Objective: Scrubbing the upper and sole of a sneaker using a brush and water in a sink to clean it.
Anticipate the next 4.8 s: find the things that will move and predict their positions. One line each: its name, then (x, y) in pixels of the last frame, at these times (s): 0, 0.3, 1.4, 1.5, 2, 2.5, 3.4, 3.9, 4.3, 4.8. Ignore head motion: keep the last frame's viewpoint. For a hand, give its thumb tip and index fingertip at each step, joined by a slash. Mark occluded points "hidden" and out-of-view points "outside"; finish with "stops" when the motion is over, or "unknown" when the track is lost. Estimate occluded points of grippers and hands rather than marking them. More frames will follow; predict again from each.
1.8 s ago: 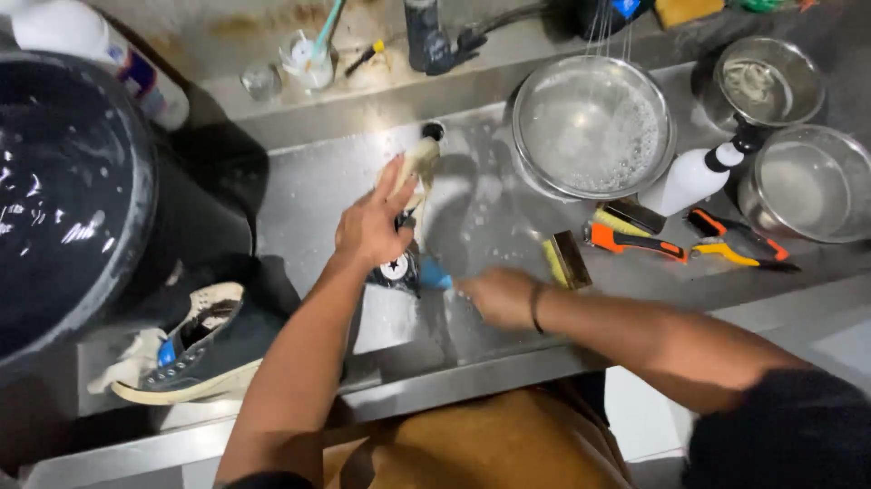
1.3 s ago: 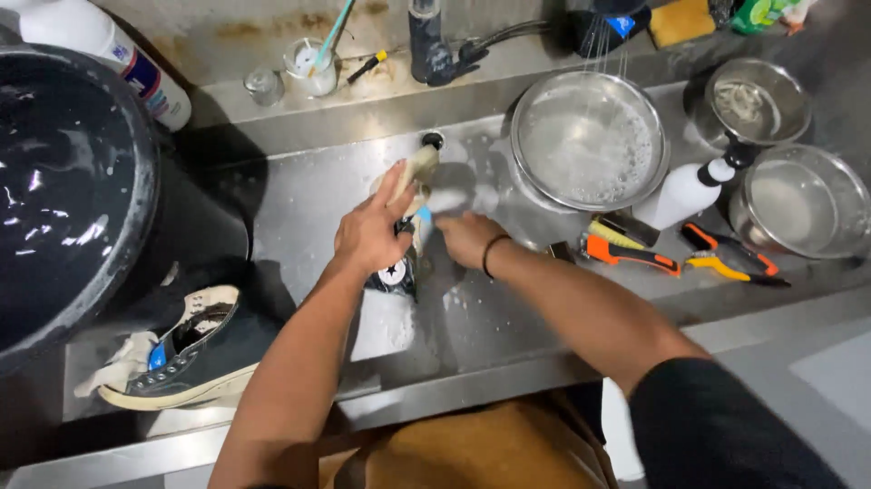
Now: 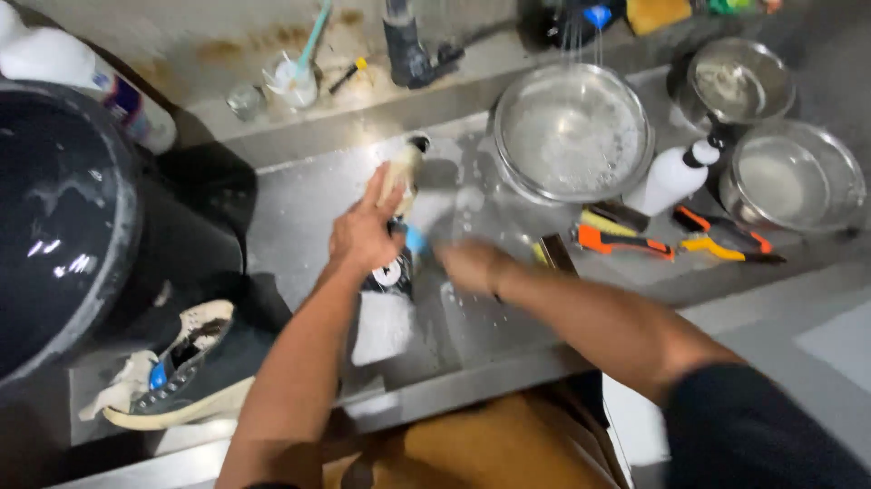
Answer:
black high-top sneaker: (396, 228) (397, 226) (396, 233) (393, 232) (394, 231) (377, 229) (390, 222) (382, 232) (395, 205) (415, 198)
blue long-handled brush: (441, 253) (434, 253) (444, 260) (460, 297) (419, 226) (416, 226) (411, 227) (515, 276) (539, 293) (539, 293)
left hand: (400, 236)/(402, 189) (398, 236)/(401, 186) (393, 235)/(398, 186) (394, 232)/(398, 182) (391, 234)/(396, 184) (374, 223)/(375, 174) (382, 227)/(386, 174) (358, 249)/(356, 194) (373, 216)/(346, 165) (398, 204)/(351, 169)
right hand: (453, 276)/(442, 276) (440, 260)/(421, 253) (440, 261)/(435, 263) (453, 281)/(455, 289) (418, 240)/(419, 243) (407, 272)/(405, 276) (414, 242)/(418, 244) (521, 284)/(506, 272) (566, 127)/(566, 129) (570, 108)/(564, 106)

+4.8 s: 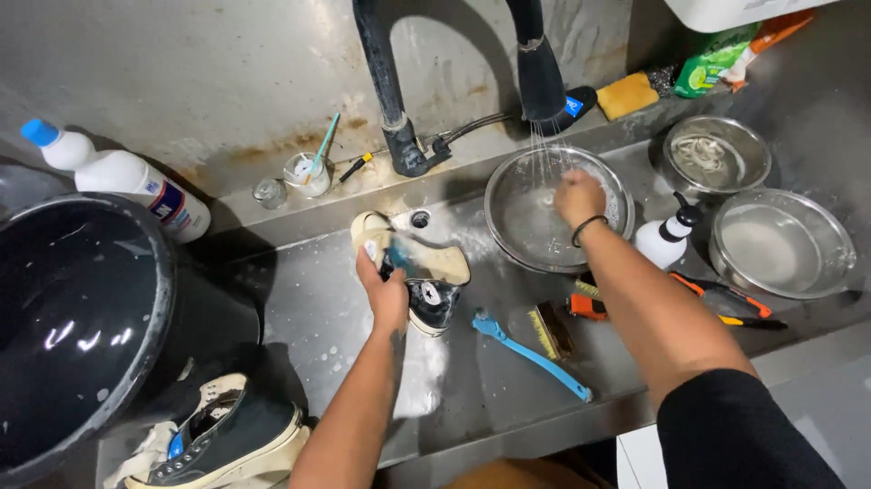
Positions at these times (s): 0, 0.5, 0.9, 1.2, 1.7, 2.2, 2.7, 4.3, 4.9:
black high-top sneaker: (415, 269) (406, 283) (416, 292) (424, 289) (412, 280) (411, 279) (412, 274) stops
left hand: (400, 275)/(358, 245) (402, 285)/(356, 276) (413, 299)/(386, 249) (424, 264)/(419, 264) (396, 244)/(388, 244) (394, 232)/(390, 222) (409, 283)/(392, 266) (397, 263)/(400, 256) (388, 283)/(387, 267)
right hand: (555, 183)/(551, 181) (520, 180)/(523, 186) (452, 220)/(445, 234) (552, 193)/(548, 191) (528, 179)/(526, 171) (504, 175)/(496, 177) (449, 212)/(438, 219) (511, 196)/(502, 204) (544, 205)/(537, 200)

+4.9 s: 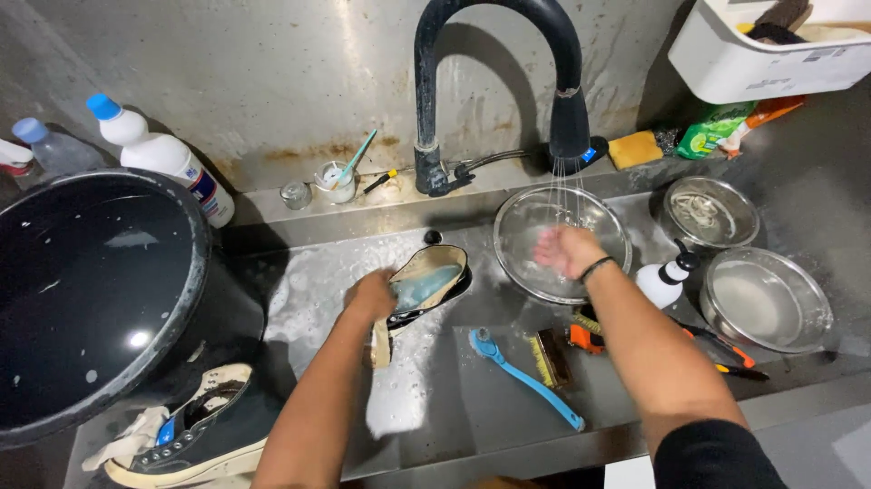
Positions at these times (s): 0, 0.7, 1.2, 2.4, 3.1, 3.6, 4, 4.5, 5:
black high-top sneaker: (423, 287) (398, 267) (392, 256) (422, 289) (431, 285) (414, 287) (416, 280) (424, 280) (435, 277)
left hand: (395, 291)/(395, 277) (355, 273)/(348, 239) (370, 280)/(381, 281) (383, 300)/(380, 291) (411, 269)/(411, 263) (384, 315)/(352, 284) (364, 302)/(357, 273) (409, 261)/(403, 235) (430, 251)/(430, 244)
right hand: (550, 236)/(543, 231) (447, 292)/(447, 262) (446, 280)/(465, 242) (513, 234)/(505, 231) (484, 208)/(472, 215) (494, 226)/(481, 232) (537, 231)/(529, 231) (552, 221)/(549, 219) (514, 213)/(516, 209)

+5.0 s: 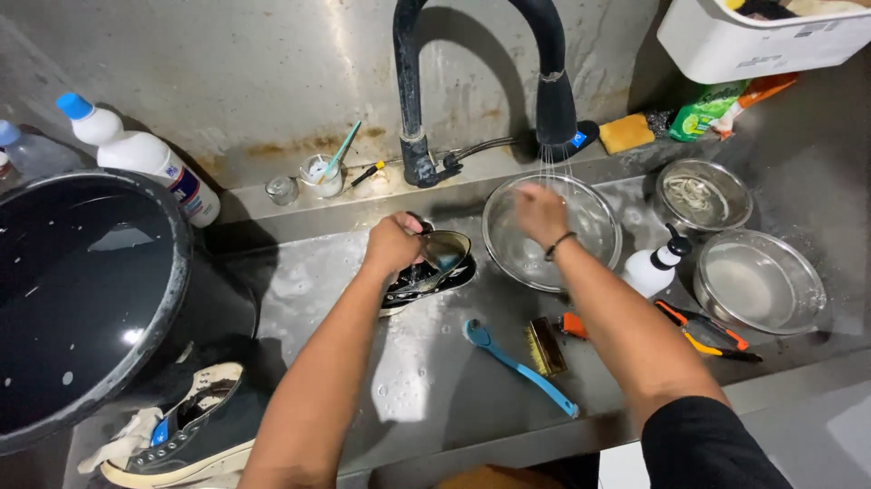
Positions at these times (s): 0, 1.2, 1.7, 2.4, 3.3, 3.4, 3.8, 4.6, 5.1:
black high-top sneaker: (429, 269) (423, 268) (427, 269) (420, 247) (478, 223) (457, 228) (391, 301) (363, 303) (362, 312)
left hand: (423, 242)/(423, 235) (386, 274)/(389, 268) (414, 275)/(416, 264) (385, 268)/(356, 258) (438, 282)/(443, 269) (412, 297)/(414, 278) (345, 322)/(322, 307) (327, 323)/(303, 304) (299, 313)/(267, 302)
right hand: (507, 201)/(509, 197) (525, 212)/(526, 213) (450, 249)/(459, 234) (493, 230)/(479, 216) (537, 221)/(529, 204) (523, 226)/(516, 208) (456, 255)/(451, 256) (422, 295)/(414, 282) (408, 336)/(431, 277)

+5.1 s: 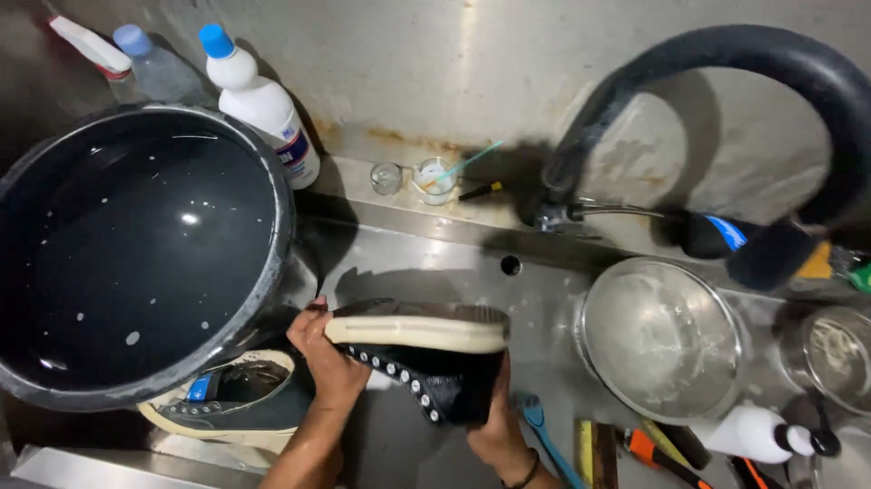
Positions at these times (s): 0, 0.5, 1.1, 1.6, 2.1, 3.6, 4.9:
black high-top sneaker: (422, 356) (430, 372) (496, 330) (98, 80) (176, 199) (190, 171) (590, 322)
left hand: (358, 331)/(331, 312) (359, 351)/(346, 322) (456, 322)/(441, 314) (189, 214)/(150, 176) (197, 251)/(187, 230) (157, 170)/(205, 188) (537, 256)/(546, 163)
right hand: (457, 397)/(506, 343) (471, 401)/(500, 359) (556, 430)/(529, 353) (113, 165)/outside (178, 204)/(116, 161) (168, 245)/(91, 183) (580, 460)/(676, 364)

